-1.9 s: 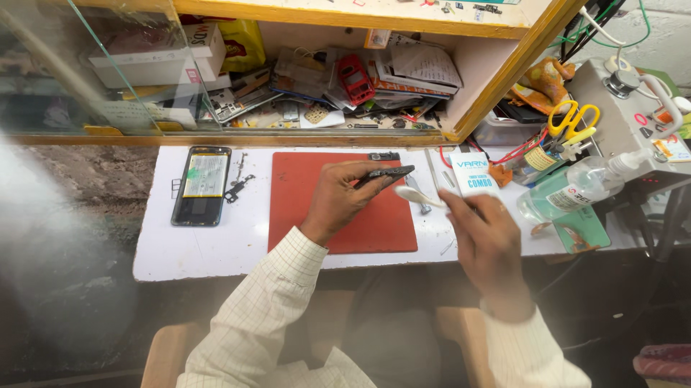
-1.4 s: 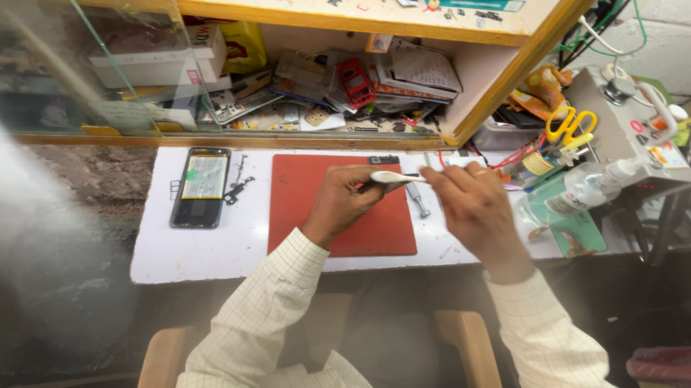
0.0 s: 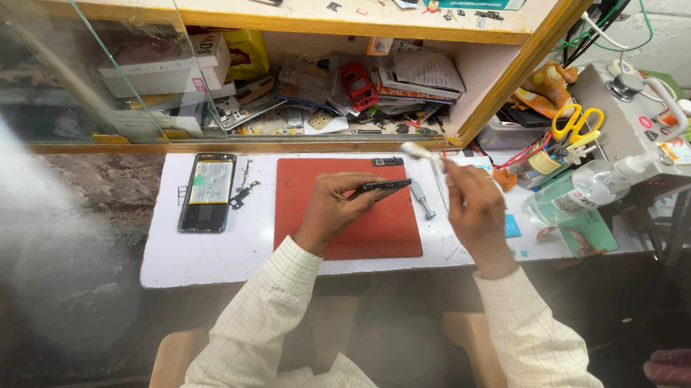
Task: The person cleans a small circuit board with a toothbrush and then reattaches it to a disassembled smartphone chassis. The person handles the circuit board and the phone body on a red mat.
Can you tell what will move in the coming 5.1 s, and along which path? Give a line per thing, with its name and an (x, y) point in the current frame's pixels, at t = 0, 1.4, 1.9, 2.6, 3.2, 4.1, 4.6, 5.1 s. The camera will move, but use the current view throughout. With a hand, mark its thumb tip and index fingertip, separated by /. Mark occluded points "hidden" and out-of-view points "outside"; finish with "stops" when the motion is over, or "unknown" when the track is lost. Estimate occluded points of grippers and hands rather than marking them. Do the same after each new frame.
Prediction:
disassembled smartphone chassis: (380, 189) (368, 192) (368, 187) (366, 195) (363, 187) (345, 189) stops
white and purple toothbrush: (448, 164) (408, 200) (403, 206) (424, 179) (431, 174) (509, 195) (506, 200) (506, 200)
left hand: (379, 191)/(382, 182) (368, 187)/(373, 175) (366, 181)/(368, 170) (366, 186)/(369, 173) (361, 176)/(365, 165) (337, 154)/(340, 151) (324, 148)/(338, 154) (321, 147)/(336, 158)
right hand: (448, 184)/(441, 163) (406, 214)/(408, 199) (396, 226)/(395, 208) (413, 196)/(398, 178) (428, 177)/(419, 163) (470, 197)/(473, 180) (354, 163)/(359, 151) (341, 156)/(355, 154)

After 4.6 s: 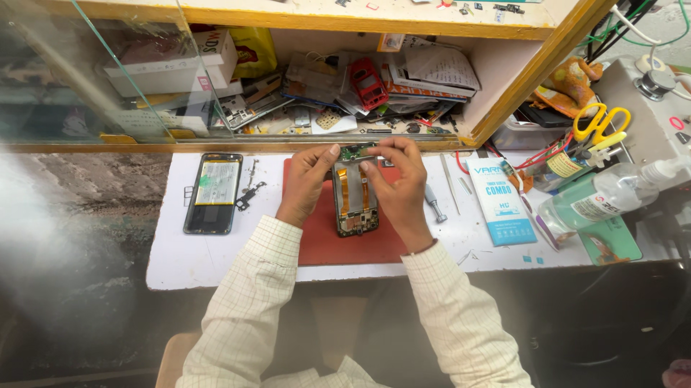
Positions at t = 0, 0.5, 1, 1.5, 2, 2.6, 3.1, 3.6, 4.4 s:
disassembled smartphone chassis: (355, 192) (353, 190) (354, 191) (356, 190) (356, 204) (358, 203) (360, 206) (356, 204) (353, 206)
left hand: (334, 148)/(348, 154) (331, 146)/(347, 157) (331, 147)/(347, 158) (322, 151)/(347, 149) (349, 186)/(358, 154) (348, 185)/(352, 153) (356, 182)/(355, 153) (340, 166)/(338, 164) (339, 165)/(339, 166)
right hand: (365, 164)/(370, 151) (351, 156)/(366, 154) (351, 155)/(375, 150) (364, 157)/(372, 146) (379, 177)/(389, 169) (371, 296)/(371, 271) (403, 237)/(419, 202) (366, 183)/(376, 159) (354, 177)/(366, 161)

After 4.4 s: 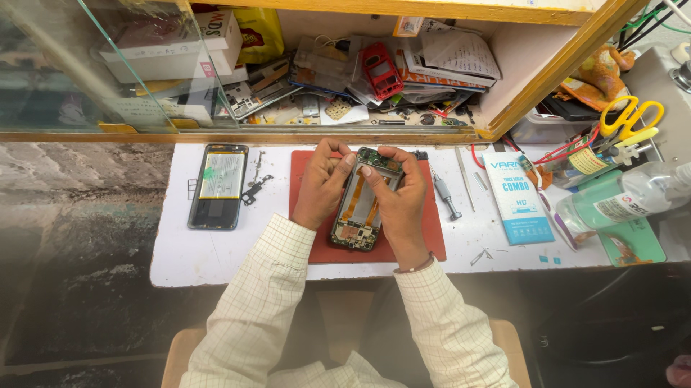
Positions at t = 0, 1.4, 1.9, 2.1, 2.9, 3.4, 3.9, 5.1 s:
left hand: (350, 156)/(349, 157) (365, 169)/(355, 156) (365, 170)/(355, 155) (364, 170)/(356, 155) (354, 156)/(353, 165) (347, 156)/(348, 159) (368, 175)/(366, 150) (364, 160)/(365, 163)
right hand: (365, 170)/(379, 153) (370, 164)/(383, 150) (372, 162)/(380, 148) (370, 160)/(378, 146) (364, 161)/(370, 145) (368, 160)/(370, 149) (389, 156)/(385, 143) (386, 163)/(380, 149)

